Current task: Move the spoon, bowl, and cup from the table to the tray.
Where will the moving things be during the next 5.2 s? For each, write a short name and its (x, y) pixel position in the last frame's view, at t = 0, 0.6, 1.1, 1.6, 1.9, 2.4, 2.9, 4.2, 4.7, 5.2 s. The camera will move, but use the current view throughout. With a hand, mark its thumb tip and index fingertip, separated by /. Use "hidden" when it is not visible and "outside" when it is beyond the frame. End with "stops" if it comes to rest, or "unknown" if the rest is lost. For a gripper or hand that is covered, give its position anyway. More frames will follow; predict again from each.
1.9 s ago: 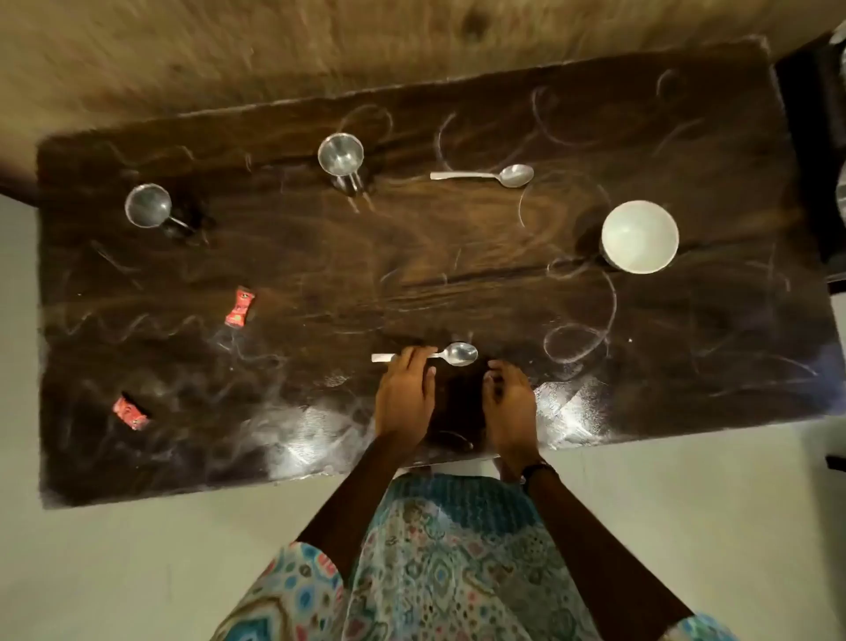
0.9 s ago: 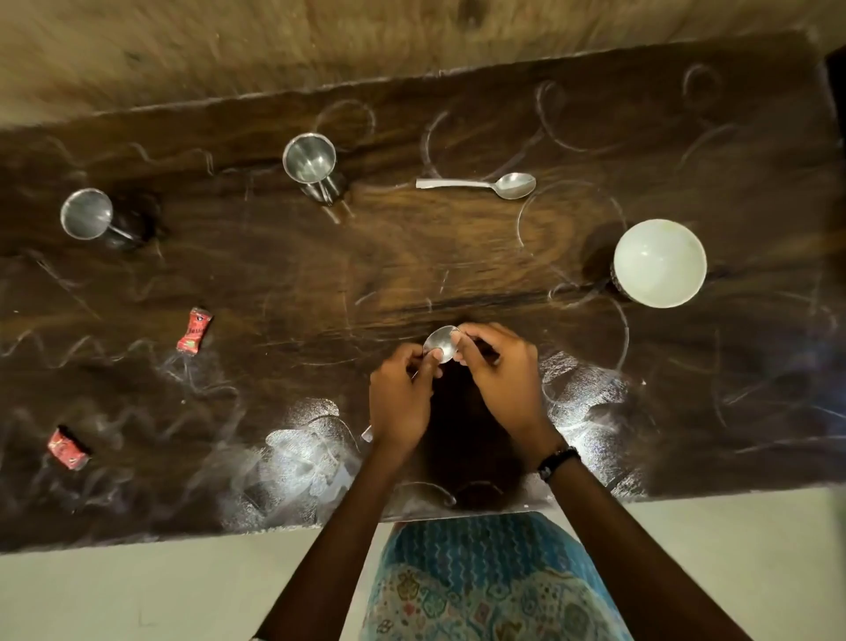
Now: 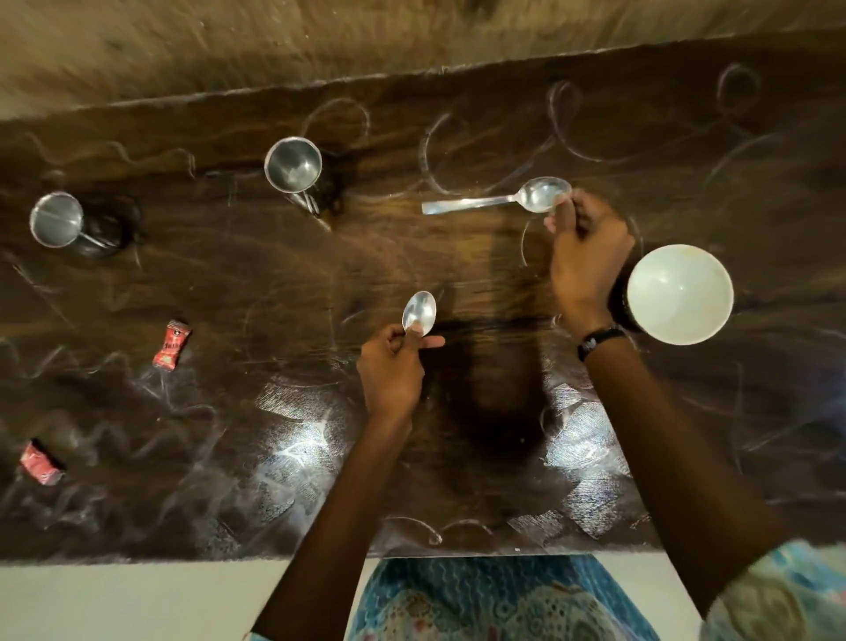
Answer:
steel spoon: (414, 330) (479, 374) (512, 425) (596, 424) (762, 399) outside outside outside stops
steel spoon: (502, 200) (501, 390) (515, 427) (600, 427) (769, 401) outside outside outside stops
white bowl: (679, 295) (679, 295) (679, 295) (679, 295) (679, 295) (679, 295) (679, 295) (679, 295) (684, 293) outside
left hand: (414, 321)/(423, 327) (480, 362)/(504, 357) (525, 419)/(544, 405) (608, 398)/(602, 381) (764, 363)/(753, 354) outside outside (716, 328)/(709, 299) (659, 320)/(629, 285) outside
right hand: (564, 196)/(551, 202) (540, 334)/(535, 319) (551, 385)/(545, 376) (606, 470)/(603, 440) (767, 438)/(782, 413) outside outside (816, 329)/(806, 307) (721, 305)/(708, 287) outside

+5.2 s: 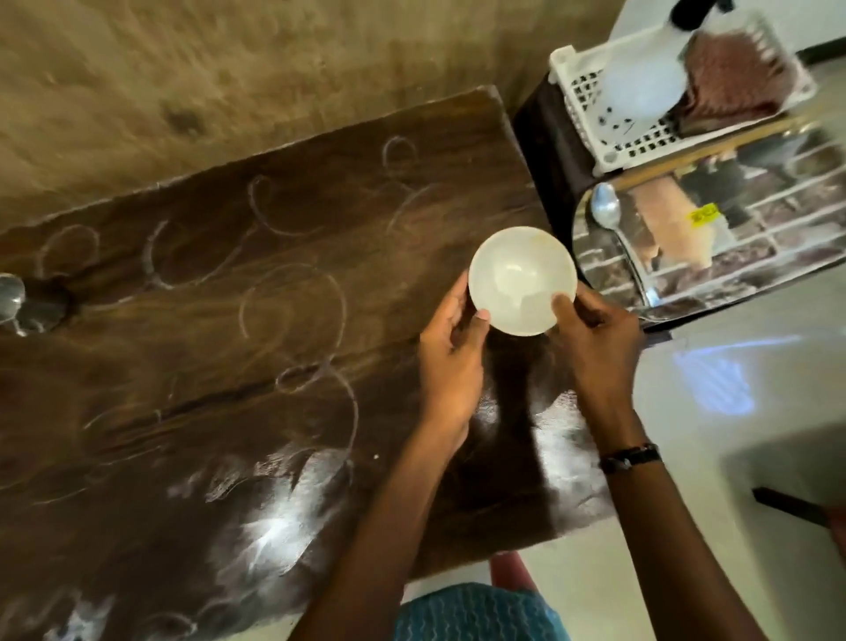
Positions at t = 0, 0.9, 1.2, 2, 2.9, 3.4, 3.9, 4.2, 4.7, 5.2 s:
white bowl: (522, 280) (686, 195) stops
steel cup with handle: (16, 301) (16, 301) (16, 301) (16, 301) (16, 301) (16, 301) (16, 301) (8, 305) outside outside
left hand: (487, 312)/(466, 272) (665, 242)/(631, 196) (635, 255)/(618, 211) outside outside outside outside outside outside outside
right hand: (557, 297)/(552, 274) (715, 211)/(709, 205) (729, 235)/(729, 220) outside outside outside (7, 324)/(9, 335) outside outside outside

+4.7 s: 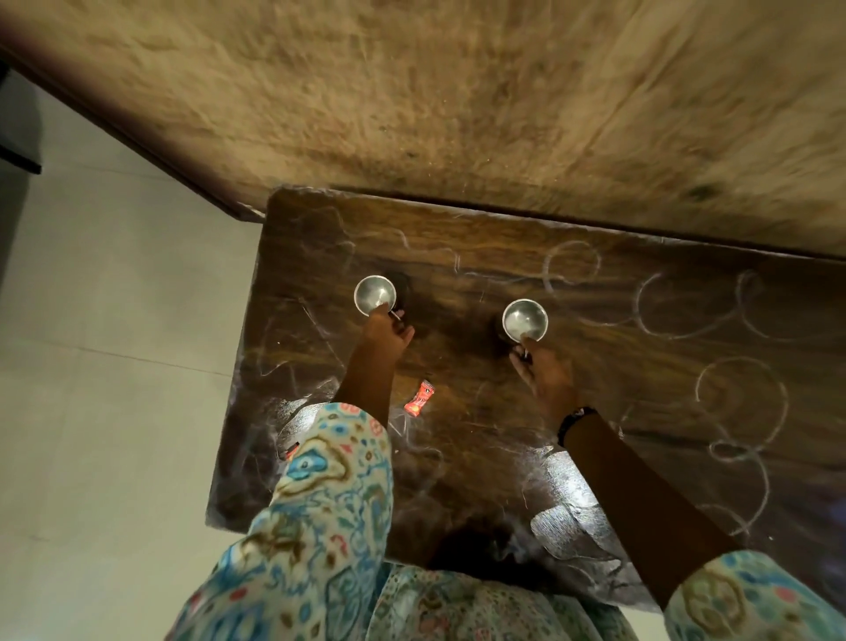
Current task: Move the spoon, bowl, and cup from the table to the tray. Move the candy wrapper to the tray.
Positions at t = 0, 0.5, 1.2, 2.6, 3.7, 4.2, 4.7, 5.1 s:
steel cup with handle: (375, 296) (460, 353) outside outside outside stops
steel cup with handle: (525, 321) (567, 374) outside outside outside outside stops
left hand: (393, 302)/(400, 307) (467, 370)/(472, 371) outside outside outside outside outside outside
right hand: (522, 340)/(520, 344) (561, 395)/(557, 401) outside outside outside outside outside outside

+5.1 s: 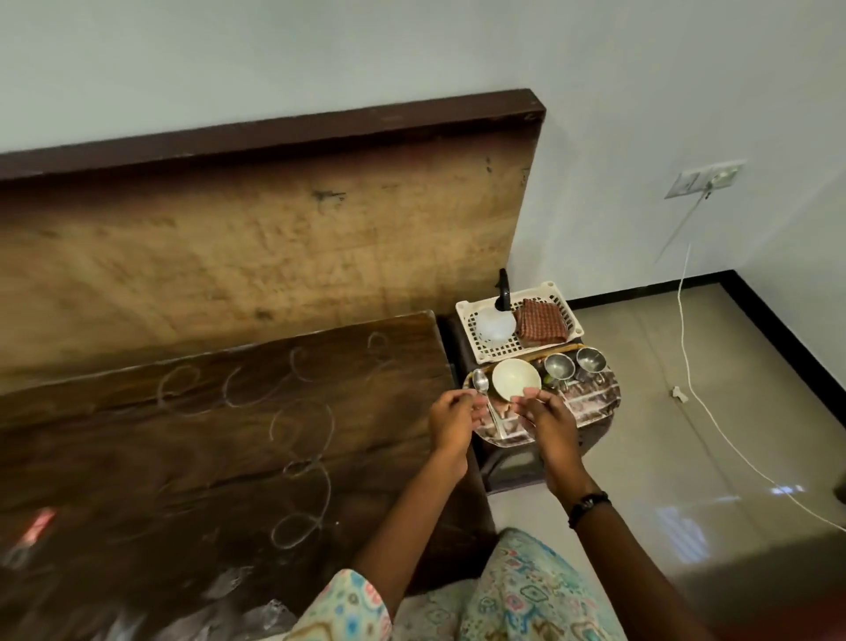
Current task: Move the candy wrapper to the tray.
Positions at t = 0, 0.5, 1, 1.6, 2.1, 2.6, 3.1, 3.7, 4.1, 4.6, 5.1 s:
red candy wrapper: outside outside outside outside outside outside outside (74, 564) (219, 540) (417, 454) (529, 423)
red candy wrapper: (38, 526) (38, 526) (38, 526) (38, 526) (38, 527) (66, 533) (31, 552) (134, 541) (266, 513) (444, 445) (556, 421)
left hand: (471, 397)/(478, 394) (341, 473)/(352, 462) (78, 615)/(95, 593) outside outside outside outside (64, 587)/(45, 587) (207, 565)/(202, 559) (418, 469)/(413, 467) (542, 432)/(533, 428)
right hand: (525, 399)/(523, 392) (418, 452)/(411, 443) (172, 539)/(167, 530) outside (13, 541)/(17, 526) (39, 535)/(41, 527) outside (86, 576)/(88, 566) (229, 552)/(239, 541) (432, 464)/(440, 459) (552, 428)/(560, 431)

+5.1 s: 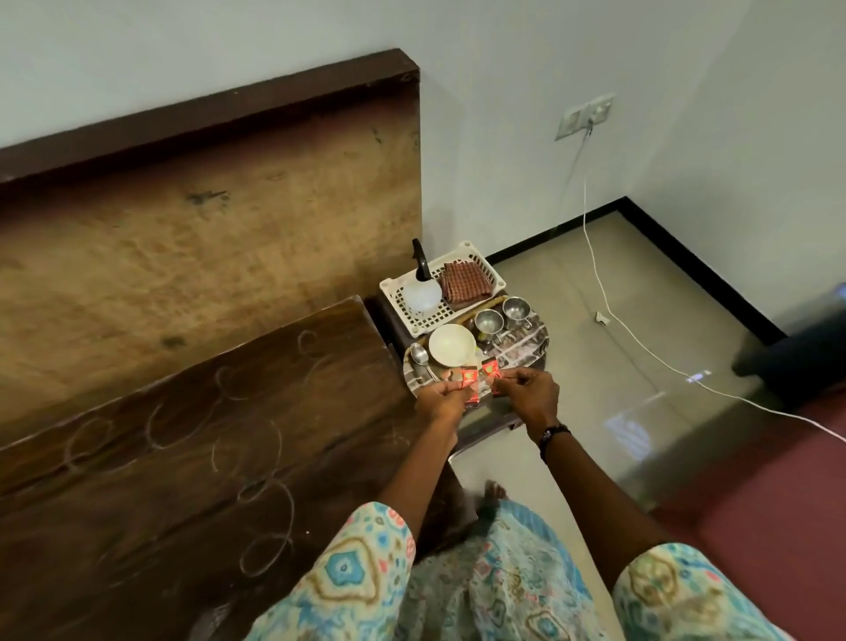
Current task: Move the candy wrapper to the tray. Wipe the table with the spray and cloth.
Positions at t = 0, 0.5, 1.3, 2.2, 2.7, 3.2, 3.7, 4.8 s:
red candy wrapper: (469, 383) (483, 379) (478, 364) (476, 367) (476, 367) (476, 367) (476, 367) hidden
red candy wrapper: (493, 375) (496, 375) (491, 358) (491, 362) (491, 362) (491, 362) (491, 362) hidden
white spray bottle with black nozzle: (422, 287) (422, 287) (422, 287) (422, 289) (414, 288) (324, 447) outside outside
red checkered cloth: (464, 282) (464, 282) (464, 282) (460, 280) (452, 269) (382, 382) outside outside
left hand: (481, 390)/(472, 388) (496, 371)/(483, 376) (479, 349)/(475, 350) (435, 273)/(410, 263) (425, 258)/(407, 252) (337, 397)/(325, 381) outside outside
right hand: (489, 384)/(497, 384) (498, 371)/(506, 372) (499, 335)/(495, 334) (458, 285)/(471, 279) (451, 276)/(446, 272) (379, 381)/(374, 368) (229, 622)/(217, 607) outside

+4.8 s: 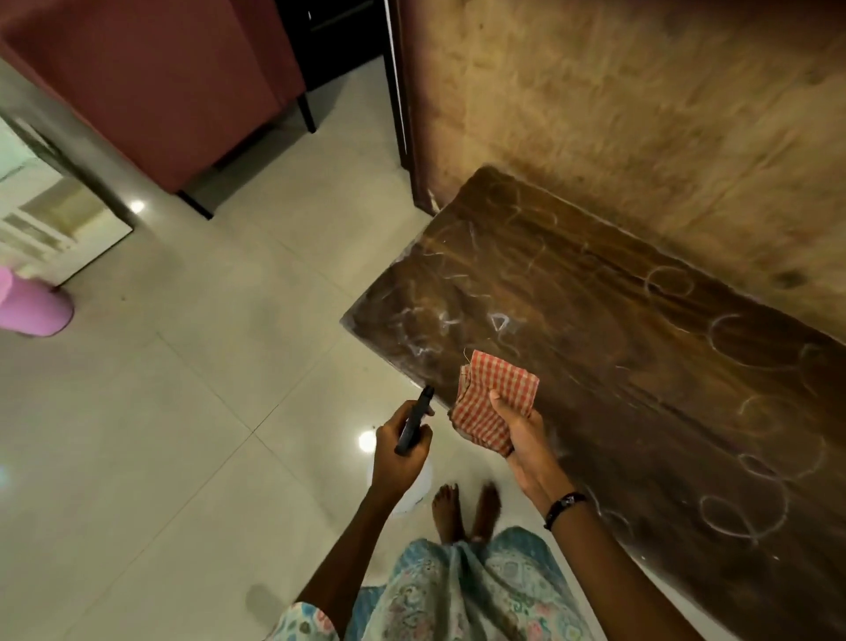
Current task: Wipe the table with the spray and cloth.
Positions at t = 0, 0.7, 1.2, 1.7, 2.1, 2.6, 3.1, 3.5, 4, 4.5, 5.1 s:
white spray bottle with black nozzle: (404, 463) (366, 396) (344, 381) (328, 359) (313, 355) (314, 341) (319, 339) (343, 341) (345, 334) (336, 314) (343, 309)
red checkered cloth: (493, 400) (456, 359) (427, 359) (398, 326) (382, 337) (395, 346) (371, 326) (414, 358) (414, 349) (377, 291) (380, 286)
left hand: (427, 430)/(434, 417) (396, 377)/(390, 374) (373, 364)/(364, 363) (359, 342)/(351, 343) (341, 336)/(335, 335) (343, 322)/(338, 322) (351, 323)/(347, 320) (384, 331)/(375, 333) (382, 325)/(374, 326) (372, 300)/(363, 300) (378, 295)/(371, 295)
right hand: (491, 397)/(488, 388) (453, 358)/(456, 354) (425, 357)/(434, 356) (399, 346)/(410, 321) (355, 357)/(375, 328) (387, 372)/(390, 343) (363, 348)/(366, 325) (399, 378)/(410, 359) (392, 374)/(413, 343) (363, 310)/(366, 286) (365, 302)/(369, 286)

